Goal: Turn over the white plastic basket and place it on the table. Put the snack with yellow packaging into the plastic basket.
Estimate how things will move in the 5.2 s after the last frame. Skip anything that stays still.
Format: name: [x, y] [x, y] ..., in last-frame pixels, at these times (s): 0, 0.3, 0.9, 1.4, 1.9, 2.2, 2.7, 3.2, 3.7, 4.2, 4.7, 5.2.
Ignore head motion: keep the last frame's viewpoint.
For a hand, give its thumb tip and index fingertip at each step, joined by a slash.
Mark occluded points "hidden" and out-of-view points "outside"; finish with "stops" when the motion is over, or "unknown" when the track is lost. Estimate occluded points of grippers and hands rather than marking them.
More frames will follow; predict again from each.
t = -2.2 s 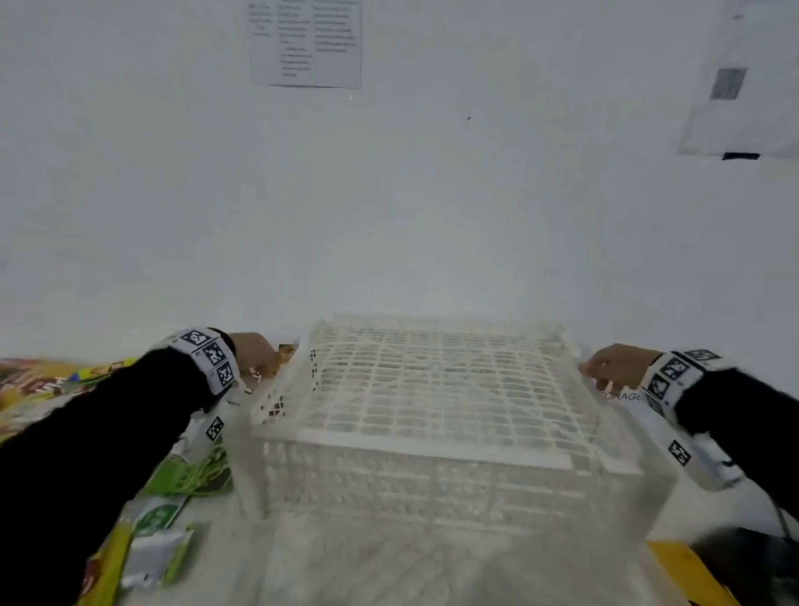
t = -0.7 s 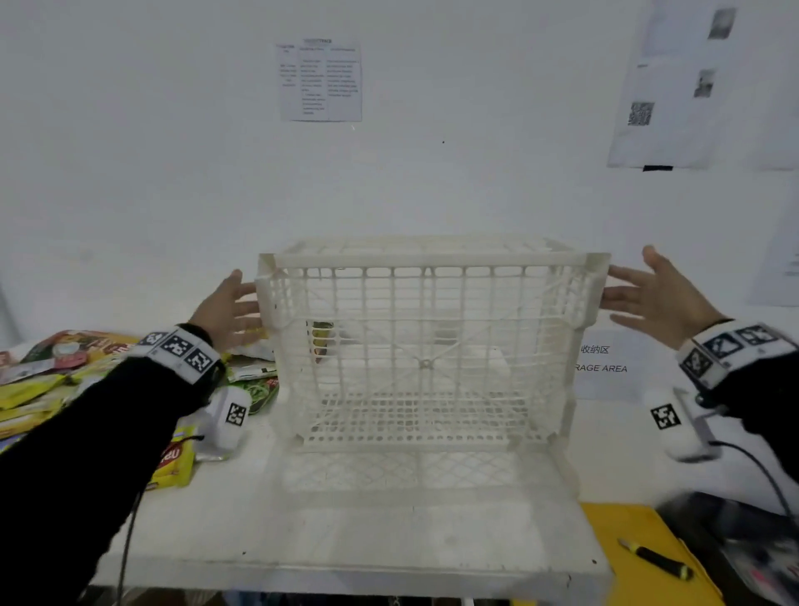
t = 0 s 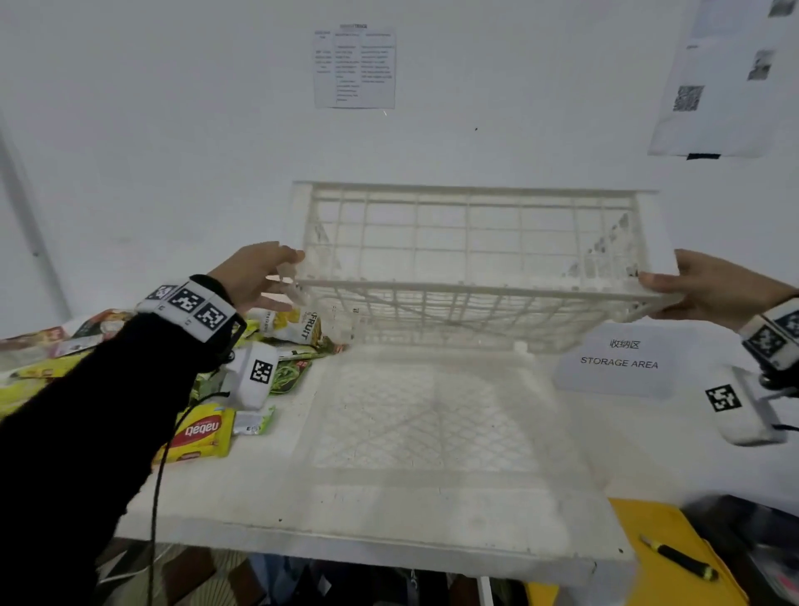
white plastic basket: [472, 269] [469, 329] [461, 398] [461, 424] stops
yellow Nabati pack with blue stripe: hidden [70, 440] [70, 440] [70, 440] [70, 440] [70, 440] [85, 451] [57, 402] [30, 387] [41, 402] [28, 354] [18, 246]
yellow Nabati wafer pack: hidden [51, 395] [51, 395] [51, 395] [51, 395] [51, 395] [51, 395] [51, 395] [51, 395] [84, 380] [66, 330] [29, 210]
yellow Nabati pack with blue stripe: [194, 434] [194, 434] [194, 434] [194, 434] [194, 434] [194, 434] [197, 438] [177, 392] [133, 323] [138, 342] [119, 290] [126, 193]
yellow Nabati pack with blue stripe: hidden hidden hidden hidden hidden [132, 344] [132, 344] [132, 344] [132, 344] [119, 308] [105, 269] [124, 159]
left hand: [303, 258]/[296, 263] [307, 360]/[307, 331] [312, 462]/[292, 392] [278, 465]/[273, 417] [96, 403]/[99, 386] [81, 425]/[94, 410] [116, 446]/[137, 418] [99, 371]/[98, 368] [65, 354]/[46, 371] [80, 387]/[94, 368] [63, 343]/[81, 326] [58, 226]/[81, 220]
right hand: [652, 283]/[627, 270] [607, 374]/[617, 332] [596, 496]/[595, 404] unknown

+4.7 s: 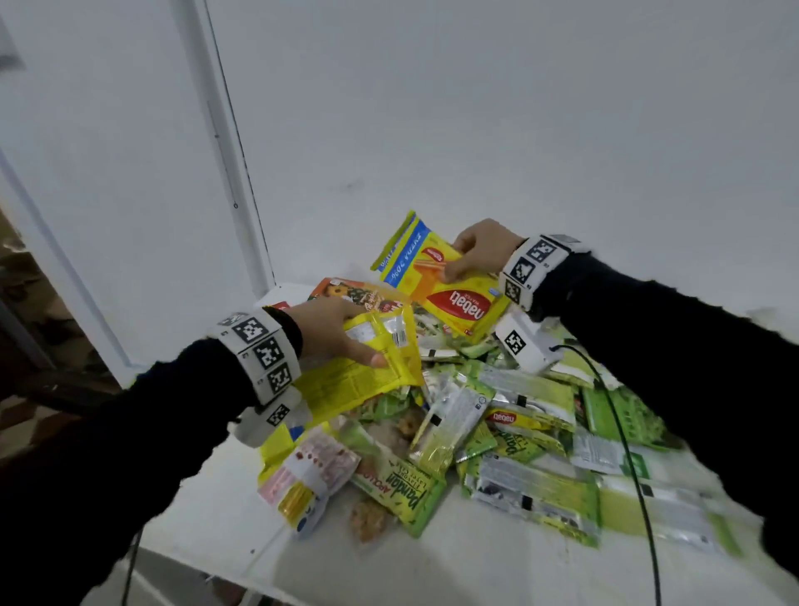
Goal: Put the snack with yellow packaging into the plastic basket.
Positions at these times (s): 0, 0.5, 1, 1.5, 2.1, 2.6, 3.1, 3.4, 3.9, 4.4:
yellow Nabati pack with blue stripe: [343, 377] [541, 240] outside outside outside outside outside outside outside outside
yellow Nabati wafer pack: [399, 347] [658, 152] outside outside outside stops
yellow Nabati pack with blue stripe: [443, 281] [765, 100] outside outside outside stops
yellow Nabati pack with blue stripe: [406, 244] [690, 16] hidden hidden hidden hidden hidden hidden hidden hidden
left hand: [384, 362]/[374, 327] [599, 189]/[559, 172] outside outside outside outside/[790, 317] [782, 348]/[765, 308] stops
right hand: [442, 282]/[455, 272] [699, 98]/[751, 79] outside outside outside outside outside outside outside outside

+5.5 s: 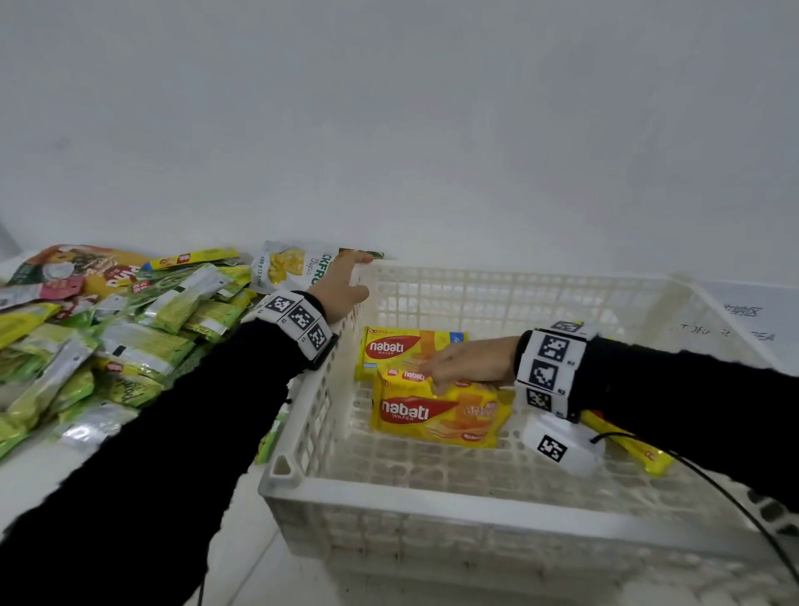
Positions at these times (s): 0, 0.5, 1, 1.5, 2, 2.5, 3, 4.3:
yellow Nabati wafer pack: [439, 406] [407, 422] [406, 405] stops
yellow Nabati pack with blue stripe: [624, 431] [624, 431] [624, 431] [624, 431] [609, 413] [517, 366] [427, 444] [405, 484]
right hand: [425, 402]/[439, 395] [406, 382]/[390, 376] [413, 447]/[376, 389] [495, 365]/[476, 321] [582, 383]/[551, 354] [504, 298]/[505, 292] [493, 449]/[478, 409] [502, 362]/[484, 323]

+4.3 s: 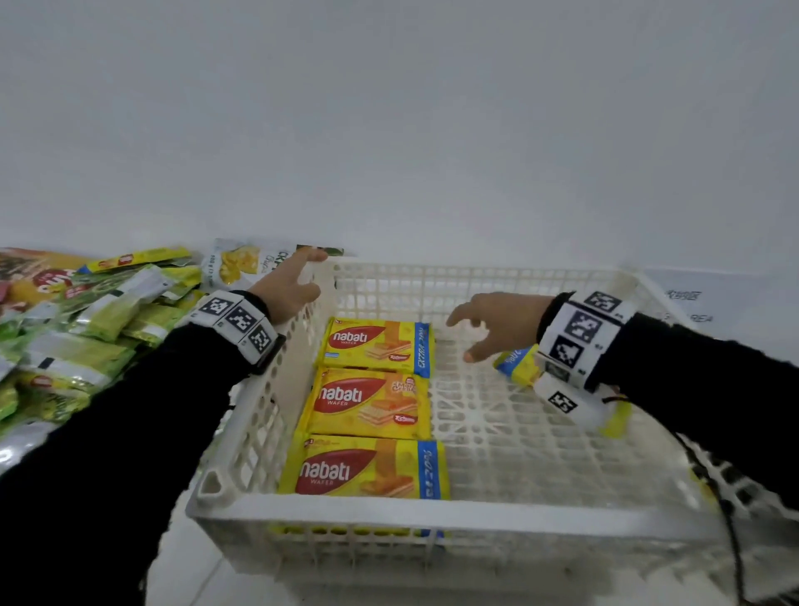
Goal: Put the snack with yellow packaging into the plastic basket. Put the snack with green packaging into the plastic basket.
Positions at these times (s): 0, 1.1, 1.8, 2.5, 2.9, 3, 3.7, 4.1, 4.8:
yellow Nabati pack with blue stripe: [562, 390] [389, 393] [363, 348] [396, 349] stops
green Pandan cake packet: hidden hidden hidden hidden hidden hidden [115, 351] [104, 352] [74, 336]
left hand: [313, 286]/[325, 254] [312, 293]/[326, 260] [312, 293]/[314, 255] [162, 268]/[151, 219] outside [0, 380]/[16, 295] [41, 379]/[67, 329] [22, 366]/[52, 327] outside/[6, 310]
right hand: [458, 355]/[442, 317] [404, 371]/[395, 329] [367, 384]/[368, 328] [276, 298]/[260, 248] [23, 270]/outside [63, 311]/[51, 237] [89, 329]/[134, 301] [100, 334]/[140, 304] [114, 321]/[156, 286]

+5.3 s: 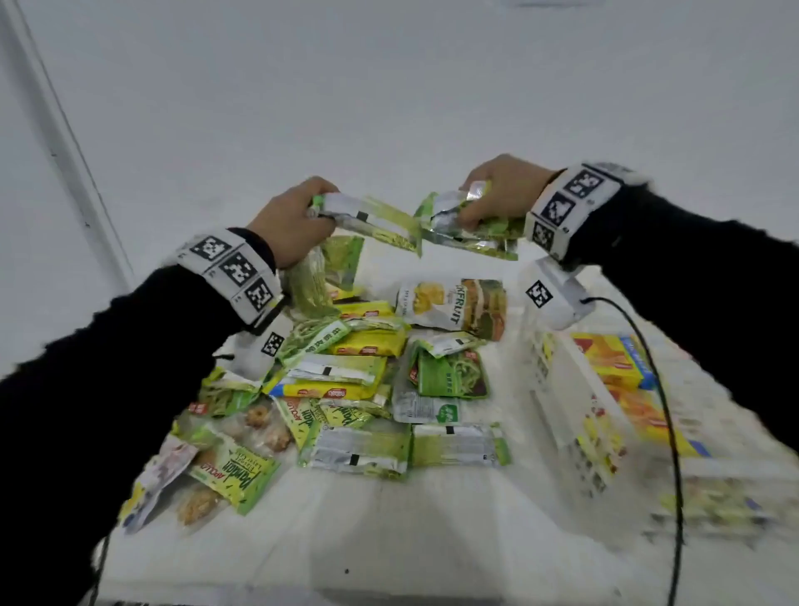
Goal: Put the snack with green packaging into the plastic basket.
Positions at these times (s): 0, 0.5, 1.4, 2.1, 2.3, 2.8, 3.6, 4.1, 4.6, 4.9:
green Pandan cake packet: hidden hidden hidden [669, 403] [686, 395] [737, 352] [723, 352] [792, 344] stops
green Pandan cake packet: [368, 220] [706, 265] [645, 419] [644, 390] [644, 329] [649, 315] [653, 316] [665, 319] [708, 360] [717, 384]
green Pandan cake packet: hidden hidden [778, 452] [778, 452] [778, 452] [778, 452] [778, 452] [778, 452] [778, 452] outside
green Pandan cake packet: [308, 285] [634, 310] [647, 414] stops
left hand: [331, 217]/[339, 197] [672, 253]/[655, 243] [709, 346]/[680, 340] [673, 380]/[656, 362] [653, 332]/[641, 321] [664, 338]/[645, 288] [659, 313]/[658, 284] [683, 308]/[653, 301] [712, 350]/[693, 347] [706, 379]/[694, 373]
right hand: [451, 222]/[465, 203] [751, 376]/[726, 345] [738, 399]/[672, 374] [704, 413]/[656, 386] [717, 406]/[668, 377] [691, 349]/[678, 329] [703, 389]/[660, 361] [716, 398]/[686, 392] outside outside

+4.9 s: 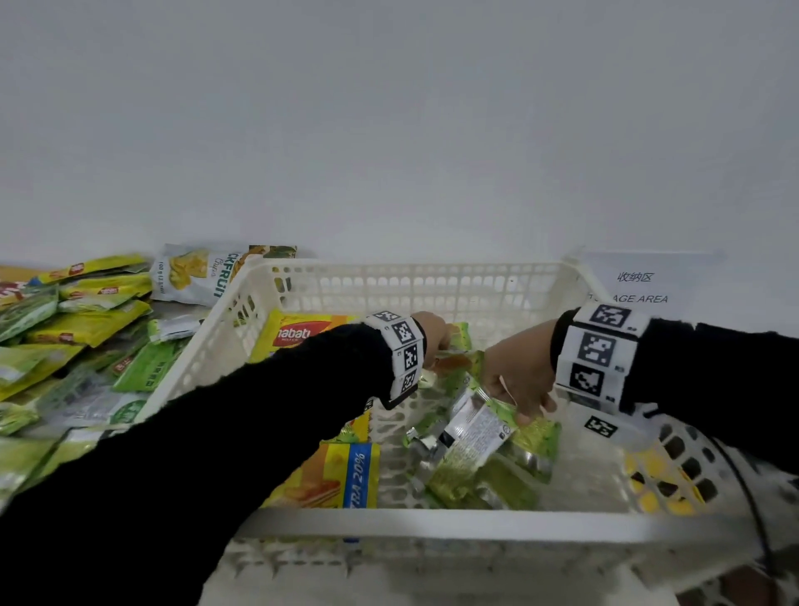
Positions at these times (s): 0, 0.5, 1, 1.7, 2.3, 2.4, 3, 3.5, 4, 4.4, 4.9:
green Pandan cake packet: [449, 369] [447, 359] hidden hidden [424, 365] stops
green Pandan cake packet: [527, 440] [526, 374] [510, 344] [468, 409] [415, 415] [414, 411] [397, 408] stops
green Pandan cake packet: [468, 440] [468, 440] [451, 455] [413, 435] [373, 298] [370, 298] [367, 312] [361, 303] [333, 335] [317, 340] [317, 340]
green Pandan cake packet: [499, 484] [499, 484] [499, 484] [499, 484] [499, 484] [499, 484] [423, 479] [420, 417] [429, 420] [416, 451] [414, 450]
left hand: [433, 365]/[436, 356] [423, 358]/[432, 341] [484, 438]/[436, 425] [404, 443]/[408, 428] [399, 314]/[389, 278] [392, 306]/[387, 271] [374, 319]/[377, 278] [345, 313]/[373, 286] [324, 321]/[324, 291] [331, 261]/[326, 239] [252, 256]/[242, 238]
right hand: [529, 413]/[519, 404] [512, 349]/[509, 362] [500, 330]/[500, 323] [440, 392]/[409, 386] [421, 425]/[382, 408] [420, 420]/[377, 404] [409, 487]/[392, 453] [421, 401]/[367, 368] [435, 390]/[409, 372] [450, 442]/[457, 428] [425, 458]/[405, 429]

